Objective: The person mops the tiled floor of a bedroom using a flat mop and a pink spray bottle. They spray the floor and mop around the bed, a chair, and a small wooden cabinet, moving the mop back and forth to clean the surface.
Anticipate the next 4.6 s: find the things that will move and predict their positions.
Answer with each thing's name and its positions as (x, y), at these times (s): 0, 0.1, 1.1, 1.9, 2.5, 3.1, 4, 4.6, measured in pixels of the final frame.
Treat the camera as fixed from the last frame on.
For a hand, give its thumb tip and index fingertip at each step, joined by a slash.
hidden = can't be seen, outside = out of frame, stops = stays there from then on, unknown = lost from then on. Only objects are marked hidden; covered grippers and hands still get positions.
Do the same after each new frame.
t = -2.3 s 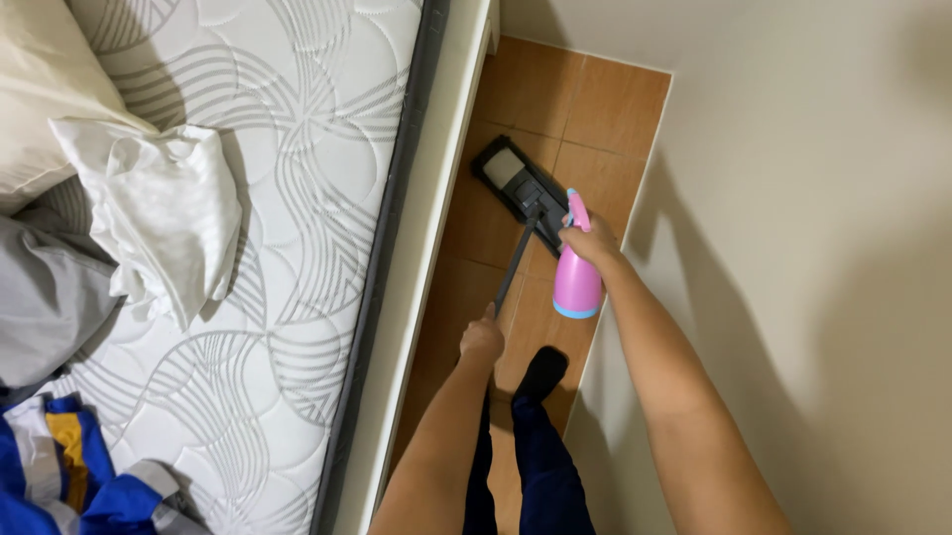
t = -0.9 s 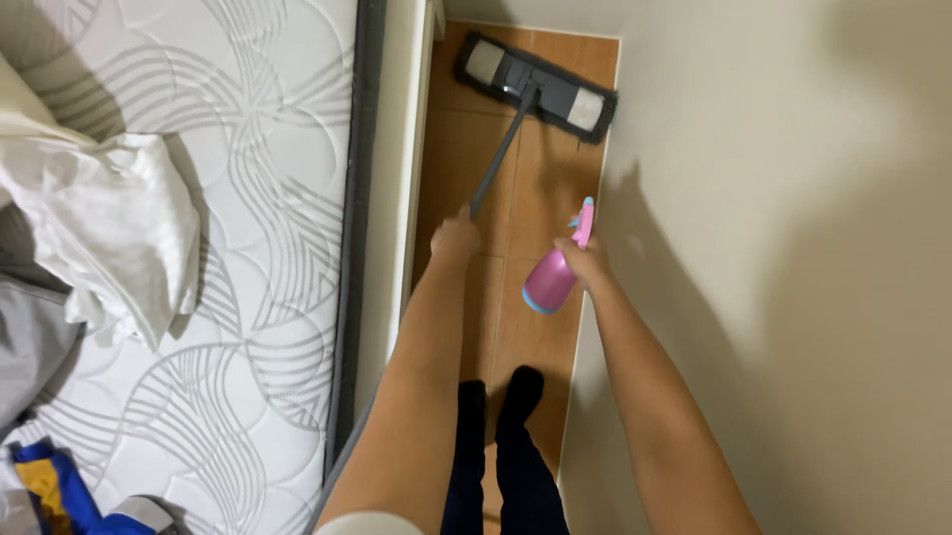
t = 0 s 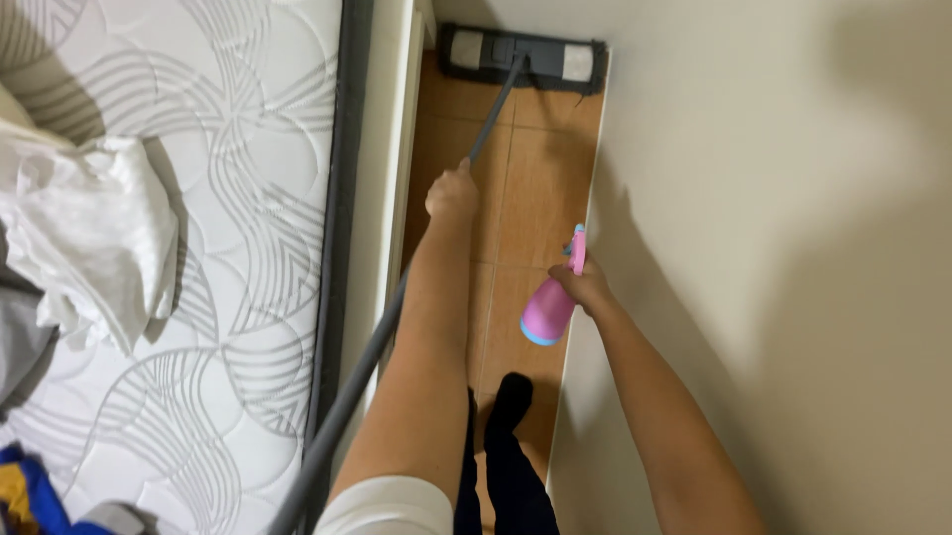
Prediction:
gray flat mop: (522, 61) (522, 70) (529, 79) (482, 270) (463, 313) (475, 340) (495, 284) (511, 105)
pink spray bottle: (553, 300) (548, 304) (552, 322) (495, 423) (491, 451) (543, 486) (545, 445) (534, 311)
left hand: (462, 191)/(462, 164) (456, 196)/(461, 173) (476, 216)/(475, 190) (418, 431)/(419, 399) (412, 486)/(414, 445) (433, 493)/(436, 453) (449, 439)/(444, 404) (465, 257)/(463, 224)
right hand: (552, 269)/(564, 248) (545, 274)/(557, 252) (558, 290)/(577, 271) (490, 389)/(510, 365) (481, 411)/(491, 390) (530, 447)/(538, 428) (533, 414)/(546, 387) (532, 282)/(544, 265)

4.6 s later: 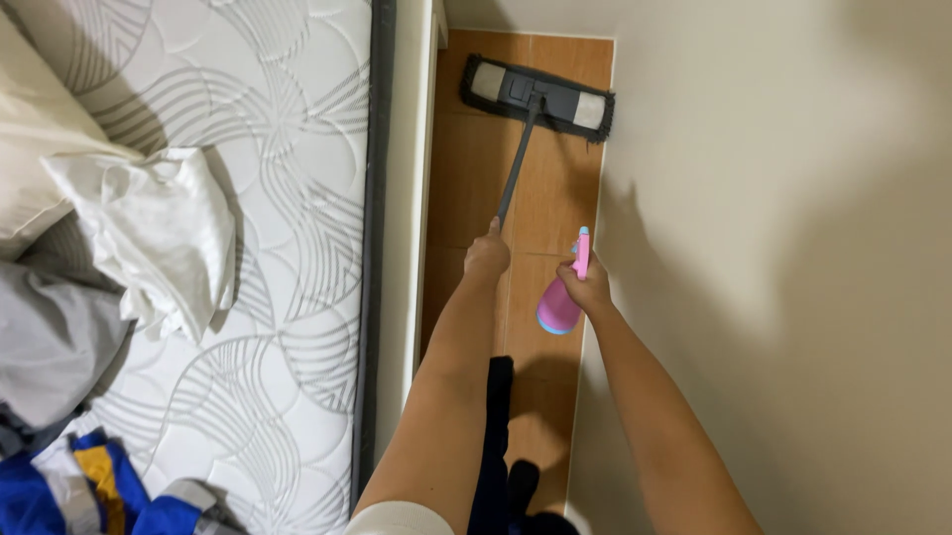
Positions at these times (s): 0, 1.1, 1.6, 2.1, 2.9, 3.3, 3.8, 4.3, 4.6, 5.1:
gray flat mop: (537, 100) (509, 156) (500, 301) (509, 300) (489, 416) (501, 399) (495, 398) (502, 371) (499, 368) (505, 292)
pink spray bottle: (564, 294) (563, 349) (562, 467) (563, 506) outside outside outside outside (570, 525) (569, 491)
left hand: (496, 245)/(493, 215) (476, 314)/(468, 289) (476, 496)/(466, 465) (477, 478)/(472, 438) outside outside outside outside/(431, 528) outside (465, 494)/(465, 443)
right hand: (562, 267)/(572, 250) (556, 324)/(566, 293) (555, 441)/(566, 414) (555, 481)/(569, 449) outside/(557, 523) outside/(561, 529) outside/(576, 518) (562, 534)/(585, 499) (561, 503)/(586, 466) (560, 471)/(572, 430)

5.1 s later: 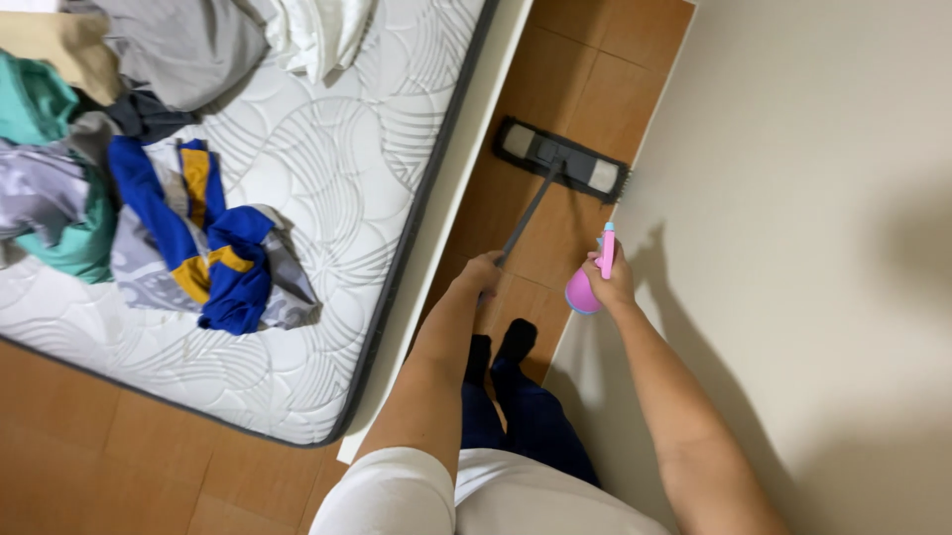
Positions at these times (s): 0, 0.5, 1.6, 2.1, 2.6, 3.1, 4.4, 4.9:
gray flat mop: (559, 162) (534, 209) (544, 233) (541, 234) (551, 229) stops
pink spray bottle: (589, 281) (562, 318) (623, 331) (611, 352) (552, 445) outside outside outside
blue and gray broom: hidden (467, 534) (467, 534) (467, 534) (467, 534) (467, 534) outside outside
left hand: (495, 286)/(503, 253) (450, 327)/(467, 311) (495, 251)/(490, 246) (448, 206)/(447, 189) (568, 385)/(575, 385) outside outside outside
right hand: (587, 261)/(606, 233) (553, 298)/(568, 269) (622, 308)/(644, 278) (620, 336)/(651, 325) (569, 437)/(601, 447) outside outside outside

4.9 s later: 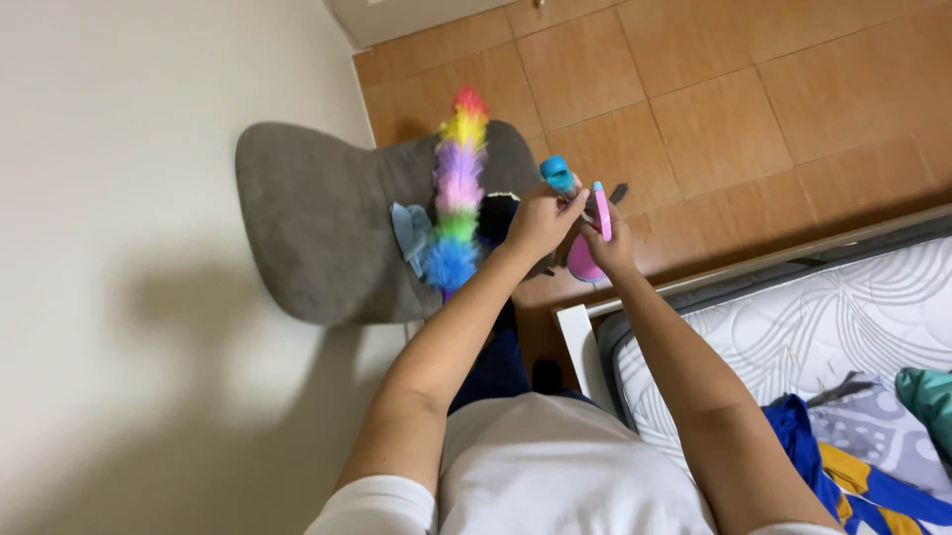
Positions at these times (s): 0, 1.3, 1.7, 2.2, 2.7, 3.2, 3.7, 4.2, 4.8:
pink spray bottle: (589, 248) (586, 98) (652, 34) outside outside outside outside outside outside
blue and gray broom: (573, 205) (562, 66) (582, 38) outside outside outside (320, 26) stops
left hand: (587, 192)/(579, 197) outside outside outside outside outside outside outside outside/(499, 13)
right hand: (580, 222)/(591, 191) (577, 73)/(576, 48) (633, 15)/outside outside outside outside outside outside outside/(456, 10)

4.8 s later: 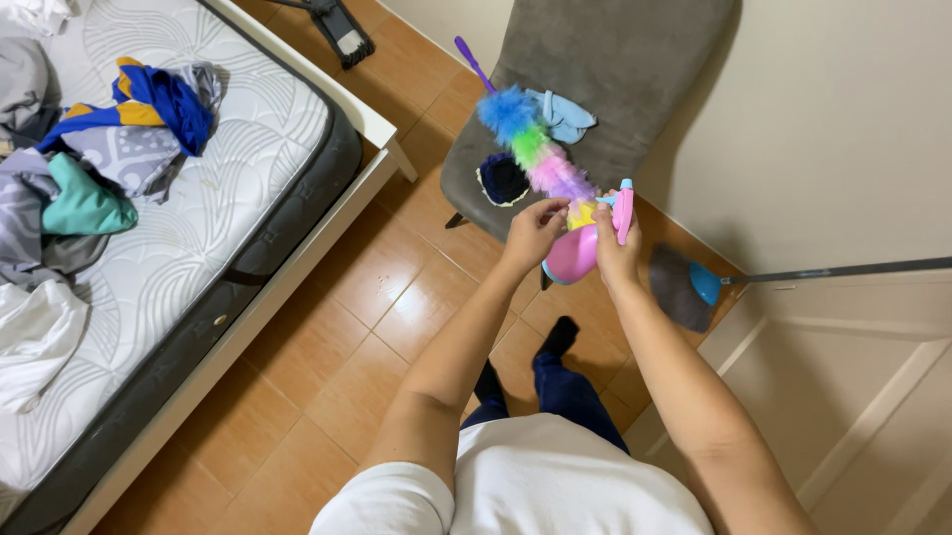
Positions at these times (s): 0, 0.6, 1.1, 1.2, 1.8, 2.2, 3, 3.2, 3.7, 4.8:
gray flat mop: (333, 21) (333, 21) (333, 21) (333, 21) (333, 21) (333, 21) (333, 21) (333, 21) outside outside
pink spray bottle: (583, 245) (582, 179) (494, 149) (461, 142) (353, 102) (307, 34) outside outside outside outside
left hand: (566, 212)/(568, 202) (537, 151)/(538, 146) (457, 122)/(457, 120) (416, 108)/(417, 109) (308, 62)/(308, 57) outside outside outside outside outside
right hand: (601, 206)/(610, 192) (591, 142)/(600, 128) (494, 114)/(502, 94) (458, 106)/(465, 87) (340, 62)/(346, 42) outside outside outside outside outside

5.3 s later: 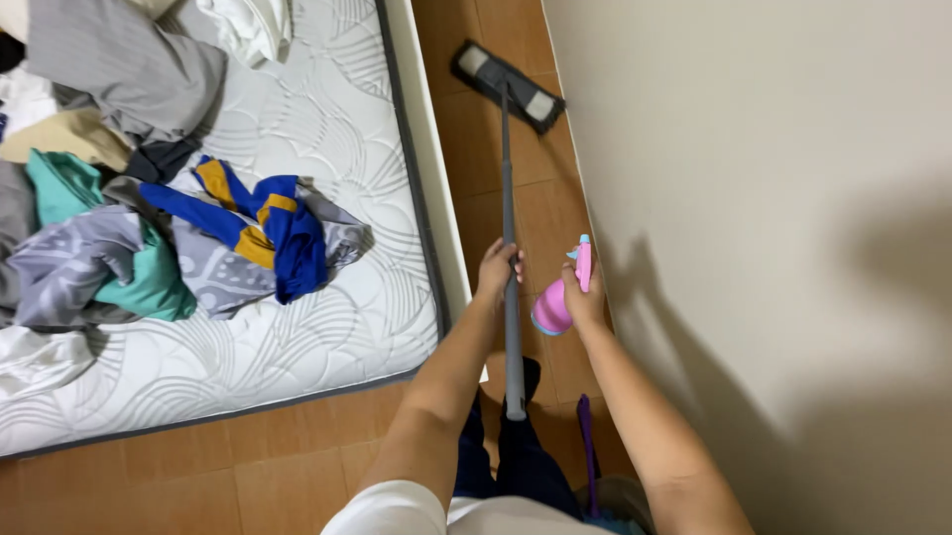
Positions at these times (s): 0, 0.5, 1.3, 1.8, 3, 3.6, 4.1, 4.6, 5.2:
gray flat mop: (507, 88) (488, 103) (452, 58) (477, 13) outside (501, 13) (503, 111) (504, 196) (472, 134)
pink spray bottle: (562, 296) (555, 260) (538, 243) (541, 159) (556, 137) (548, 169) (544, 268) (554, 329) (541, 282)
left hand: (513, 244)/(512, 244) (490, 299)/(477, 284) (453, 165)/(433, 137) (451, 92)/(447, 93) (485, 84)/(474, 81) (479, 111)/(478, 109) (470, 195)/(467, 193) (456, 297)/(460, 290) (450, 201)/(448, 205)
right hand: (567, 265)/(577, 250) (558, 231)/(569, 211) (535, 214)/(544, 196) (541, 134)/(548, 116) (552, 109)/(552, 106) (537, 138)/(537, 144) (531, 239)/(536, 233) (540, 299)/(548, 288) (528, 258)/(532, 246)

